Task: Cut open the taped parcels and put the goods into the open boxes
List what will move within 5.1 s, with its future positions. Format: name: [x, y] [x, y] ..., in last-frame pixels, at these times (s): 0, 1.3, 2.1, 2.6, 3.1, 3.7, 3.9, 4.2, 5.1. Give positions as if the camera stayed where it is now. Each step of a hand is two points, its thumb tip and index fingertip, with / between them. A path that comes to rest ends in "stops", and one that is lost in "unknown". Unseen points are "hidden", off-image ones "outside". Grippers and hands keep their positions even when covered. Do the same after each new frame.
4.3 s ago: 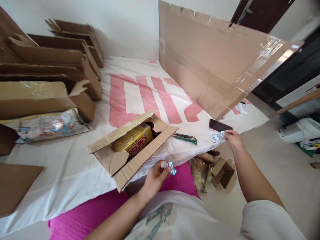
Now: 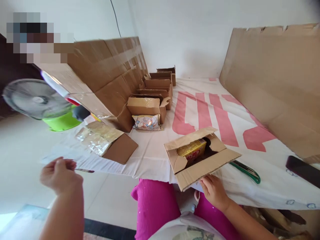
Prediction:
open cardboard box: [200, 159] [197, 164] [196, 162] [196, 158] [165, 144] [150, 134] stops
yellow snack box: [193, 151] [193, 151] [192, 154] [224, 133] [217, 140] [199, 162] [200, 162] [200, 156] [201, 126]
right hand: [202, 180]/[198, 182] [211, 158]/[211, 148] [206, 161]/[199, 149] [230, 148]/[235, 132] [204, 150]/[200, 141] [209, 174]/[209, 161] [213, 176]/[216, 162] [215, 169]/[217, 154] [205, 133]/[207, 125]

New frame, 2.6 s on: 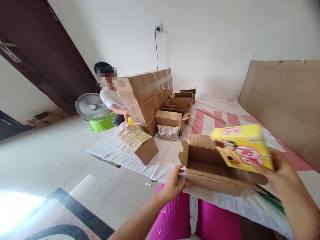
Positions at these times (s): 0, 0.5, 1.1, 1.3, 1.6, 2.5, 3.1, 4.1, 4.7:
open cardboard box: [213, 168] [185, 151] [174, 140] [174, 140] [174, 140] [174, 140] [174, 140] [174, 140] [174, 120]
yellow snack box: [242, 148] [235, 154] [215, 175] [214, 175] [214, 169] [215, 141] [195, 167] [172, 148] [173, 133]
left hand: [186, 184]/[184, 167] [173, 162]/[167, 157] [197, 182]/[192, 163] [208, 182]/[206, 173] [208, 174]/[206, 165] [212, 144]/[211, 143] [185, 174]/[188, 180] [177, 154]/[164, 144] [175, 139]/[165, 130]
right hand: [248, 162]/[254, 148] [221, 162]/[217, 154] [226, 189]/[226, 177] [230, 193]/[233, 180] [233, 184]/[235, 171] [221, 148]/[224, 142] [205, 178]/[202, 165] [191, 166]/[188, 158] [191, 166]/[190, 162]

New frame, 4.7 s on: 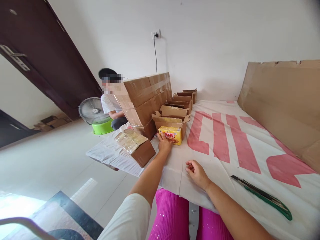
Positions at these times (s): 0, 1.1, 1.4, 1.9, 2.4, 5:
taped cardboard parcel: [135, 145] [135, 145] [147, 153] [209, 179] stops
left hand: [172, 141]/[162, 133] [114, 136]/[112, 135] [132, 145]/[131, 146] [183, 179]/[179, 167] [186, 184]/[188, 174] [191, 186]/[188, 176]
right hand: [187, 169]/[186, 165] [185, 171]/[183, 168] [177, 220]/[173, 191] [248, 201]/[241, 191] [260, 197]/[258, 188] unknown

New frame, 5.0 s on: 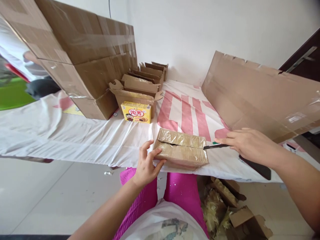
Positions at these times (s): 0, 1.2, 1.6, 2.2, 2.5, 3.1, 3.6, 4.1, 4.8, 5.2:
green utility knife: hidden [211, 160] [211, 161] [220, 151] [215, 152] [215, 157] [215, 161] stops
left hand: [163, 159]/[160, 150] [170, 148]/[164, 141] [182, 151]/[172, 147] [171, 154]/[174, 155] [172, 162]/[174, 161] [156, 164]/[157, 159] [153, 152]/[153, 146] [159, 147]/[160, 139] [156, 145]/[158, 143] [155, 144]/[159, 144]

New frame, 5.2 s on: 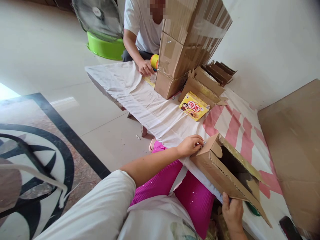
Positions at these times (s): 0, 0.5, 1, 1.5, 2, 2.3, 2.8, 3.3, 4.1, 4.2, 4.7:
taped cardboard parcel: [230, 172] [230, 172] [230, 168] [230, 168] [230, 168] [230, 168] [228, 167] [230, 169] [239, 191] [238, 189] [243, 189]
small white sticker: hidden hidden hidden [212, 206] outside outside outside stops
left hand: [199, 145]/[204, 147] [200, 146]/[203, 148] [190, 146]/[192, 148] [194, 195]/[197, 200] [192, 184]/[192, 187] [191, 185]/[192, 189] unknown
right hand: [222, 194]/[225, 192] [222, 193]/[224, 193] [231, 204]/[233, 199] [211, 201]/[209, 204] outside outside [234, 200]/[251, 192] [253, 211]/[246, 197] [217, 202]/[220, 181] [215, 197]/[220, 178] [248, 198]/[263, 180]

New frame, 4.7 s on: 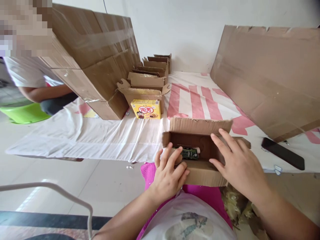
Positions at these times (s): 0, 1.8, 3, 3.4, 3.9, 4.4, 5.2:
taped cardboard parcel: [200, 153] [204, 171] [173, 144] [171, 143] [170, 145] [172, 149] [172, 150]
left hand: [185, 169]/[185, 166] [170, 175]/[172, 170] [151, 138]/[156, 134] [174, 134]/[174, 135] [156, 125]/[163, 122] [151, 127]/[163, 123] [149, 130]/[163, 125]

